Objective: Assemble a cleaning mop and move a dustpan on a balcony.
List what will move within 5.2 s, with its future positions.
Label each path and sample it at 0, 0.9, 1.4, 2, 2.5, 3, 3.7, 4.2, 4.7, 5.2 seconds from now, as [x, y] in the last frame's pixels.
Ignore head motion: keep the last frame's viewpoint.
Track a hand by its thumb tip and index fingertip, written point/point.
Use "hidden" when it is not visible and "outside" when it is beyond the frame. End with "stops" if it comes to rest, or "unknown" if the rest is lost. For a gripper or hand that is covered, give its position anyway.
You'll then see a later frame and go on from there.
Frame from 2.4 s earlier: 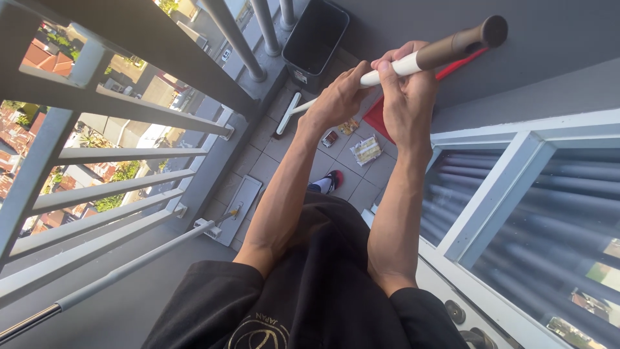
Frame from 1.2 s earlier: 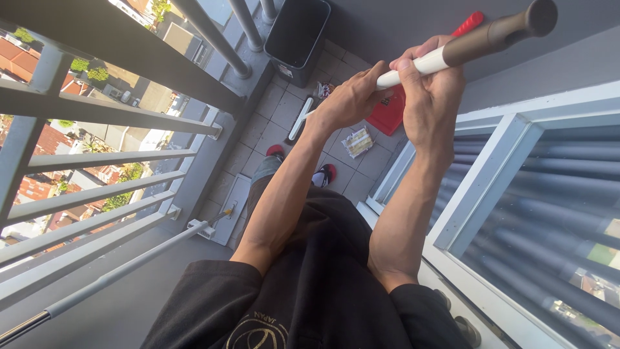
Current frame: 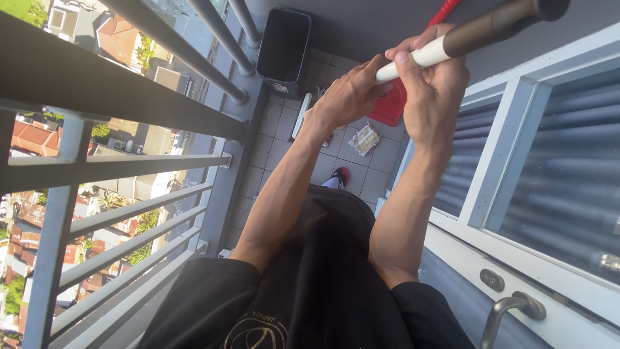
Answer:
white broom with brown grip: [386, 74] [394, 80] [403, 92] [406, 93] [390, 85] [368, 83] [362, 81] [388, 83] [425, 94] [445, 102]
left hand: [387, 89]/[383, 70] [395, 93]/[391, 75] [406, 105]/[402, 88] [408, 106]/[405, 86] [388, 97]/[387, 79] [370, 95]/[363, 83] [368, 93]/[359, 78] [390, 94]/[380, 79] [424, 102]/[416, 86] [442, 110]/[432, 96]
right hand: [403, 52]/[417, 48] [410, 60]/[422, 59] [421, 69]/[435, 70] [424, 67]/[438, 66] [409, 62]/[426, 57] [381, 61]/[397, 57] [374, 60]/[388, 53] [402, 66]/[418, 60] [448, 79]/[466, 73] [472, 89]/[491, 81]

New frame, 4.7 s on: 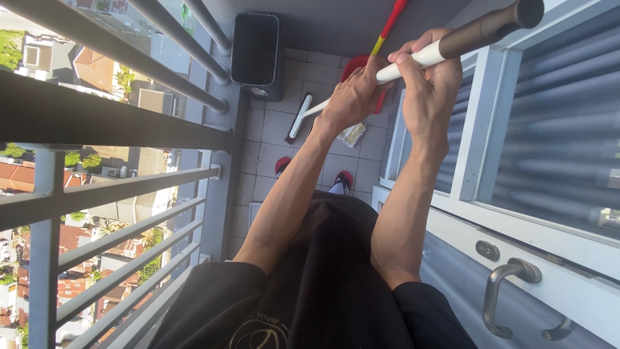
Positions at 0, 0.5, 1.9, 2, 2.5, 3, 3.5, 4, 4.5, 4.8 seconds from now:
white broom with brown grip: [386, 75] [407, 80] [415, 91] [412, 90] [384, 87] [375, 85] [388, 86] [400, 92] [391, 96] [378, 101]
left hand: [389, 83]/[379, 68] [409, 88]/[397, 75] [418, 99]/[407, 82] [414, 98]/[403, 76] [386, 96]/[375, 79] [375, 96]/[368, 81] [390, 93]/[379, 84] [404, 96]/[388, 85] [388, 103]/[380, 91] [378, 107]/[368, 89]
right hand: [401, 56]/[417, 46] [427, 62]/[443, 52] [433, 74]/[453, 62] [430, 73]/[448, 61] [403, 71]/[420, 63] [389, 70]/[403, 61] [404, 69]/[419, 59] [415, 78]/[428, 67] [400, 74]/[407, 69] [391, 73]/[389, 70]

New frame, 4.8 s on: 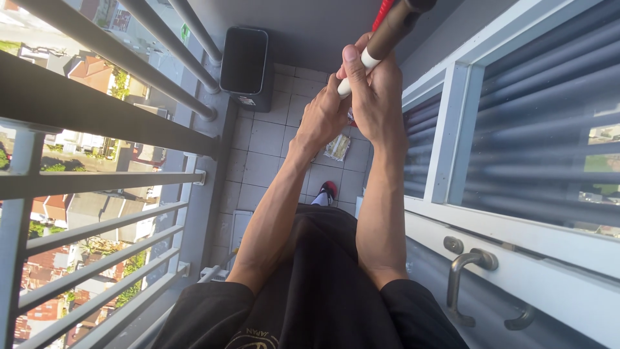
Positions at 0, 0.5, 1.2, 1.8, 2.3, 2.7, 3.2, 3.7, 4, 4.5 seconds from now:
white broom with brown grip: [346, 87] [326, 95] [315, 98] [328, 101] [350, 101] [362, 99] [350, 95] [315, 96] [296, 98] [287, 103]
left hand: [349, 99]/[341, 83] [333, 103]/[325, 87] [323, 106]/[314, 96] [339, 109]/[328, 101] [358, 110]/[352, 91] [368, 105]/[360, 85] [358, 101]/[345, 94] [323, 103]/[313, 94] [306, 107]/[296, 96] [297, 110]/[287, 101]
right hand: [348, 50]/[349, 52] [328, 62]/[331, 66] [315, 64]/[318, 70] [328, 64]/[334, 74] [347, 67]/[352, 76] [365, 66]/[367, 71] [358, 63]/[359, 67] [322, 65]/[324, 66] [299, 71]/[301, 70] [287, 76]/[291, 76]

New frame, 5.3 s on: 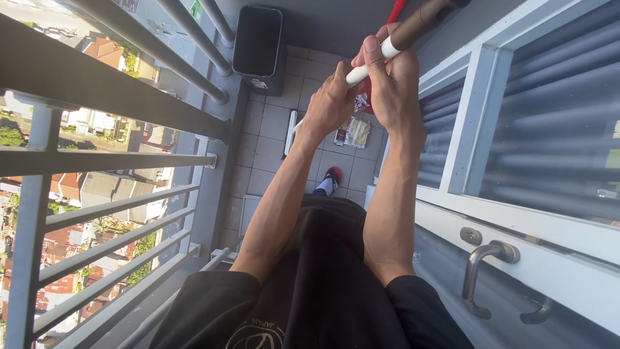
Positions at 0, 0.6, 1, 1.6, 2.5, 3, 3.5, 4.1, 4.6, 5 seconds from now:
white broom with brown grip: [356, 76] [395, 67] [409, 67] [411, 68] [353, 56] [340, 55] [330, 52] [344, 49] [368, 45] [385, 44]
left hand: [359, 85]/[350, 78] [396, 76]/[381, 69] [409, 74]/[393, 68] [409, 75]/[397, 66] [356, 70]/[342, 44] [344, 70]/[336, 56] [338, 68]/[330, 52] [353, 64]/[344, 53] [374, 61]/[364, 47] [394, 55]/[390, 38]
right hand: [371, 40]/[369, 48] [422, 27]/[415, 40] [439, 26]/[431, 39] [439, 26]/[433, 30] [369, 21]/[367, 28] [351, 18]/[351, 23] [332, 8]/[337, 13] [345, 3]/[350, 10] outside/[377, 1] outside

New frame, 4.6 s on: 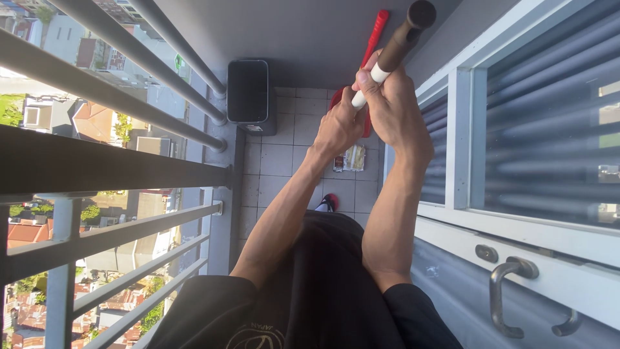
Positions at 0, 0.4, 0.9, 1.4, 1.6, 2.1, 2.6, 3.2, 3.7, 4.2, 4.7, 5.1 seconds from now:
white broom with brown grip: [359, 100] [376, 99] [370, 97] [350, 89] [343, 86] [334, 83] [339, 84] [330, 79] [318, 65] [307, 39] [296, 16] [292, 11]
left hand: [365, 107]/[354, 96] [384, 102]/[377, 87] [378, 101]/[375, 84] [359, 98]/[359, 79] [354, 98]/[354, 72] [344, 97]/[347, 75] [347, 100]/[353, 86] [336, 98]/[347, 85] [320, 83]/[338, 66] [315, 56]/[318, 48] [308, 37]/[309, 34] [302, 31]/[302, 30]
right hand: [361, 69]/[364, 70] [381, 69]/[389, 64] [371, 77]/[391, 53] [346, 56]/[374, 46] [340, 52]/[364, 50] [331, 49]/[352, 55] [339, 47]/[353, 49] [329, 41]/[344, 44] [314, 26]/[330, 32] [277, 5]/[294, 16] outside outside

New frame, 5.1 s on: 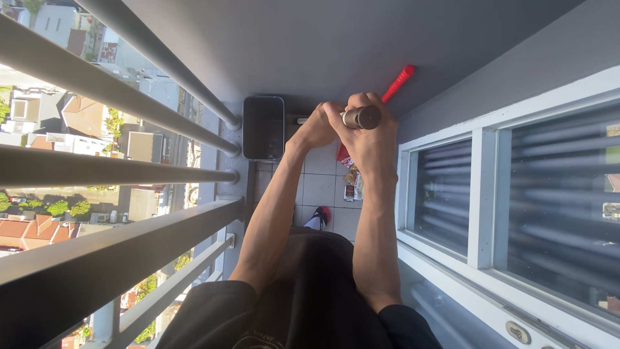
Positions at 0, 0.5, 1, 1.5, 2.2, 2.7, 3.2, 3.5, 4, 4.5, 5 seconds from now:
white broom with brown grip: [344, 118] [341, 127] [343, 143] [343, 163] [352, 182] [391, 202] [403, 221] [399, 227] [375, 223] [372, 226] [384, 224]
left hand: [346, 122]/[345, 119] [347, 129]/[346, 123] [340, 149]/[340, 149] [331, 168]/[349, 153] [356, 187]/[356, 174] [390, 205]/[391, 187] [402, 217]/[399, 200] [394, 220]/[391, 203] [378, 215]/[364, 207] [370, 221]/[363, 207] [378, 219]/[375, 207]
right hand: [325, 107]/[348, 111] [322, 114]/[348, 122] [321, 137]/[342, 145] [318, 160]/[343, 168] [350, 175]/[375, 170] [398, 201]/[415, 196] [414, 230]/[432, 224] [408, 241]/[428, 227] [388, 230]/[403, 211] [388, 232]/[401, 222] [404, 229]/[416, 221]

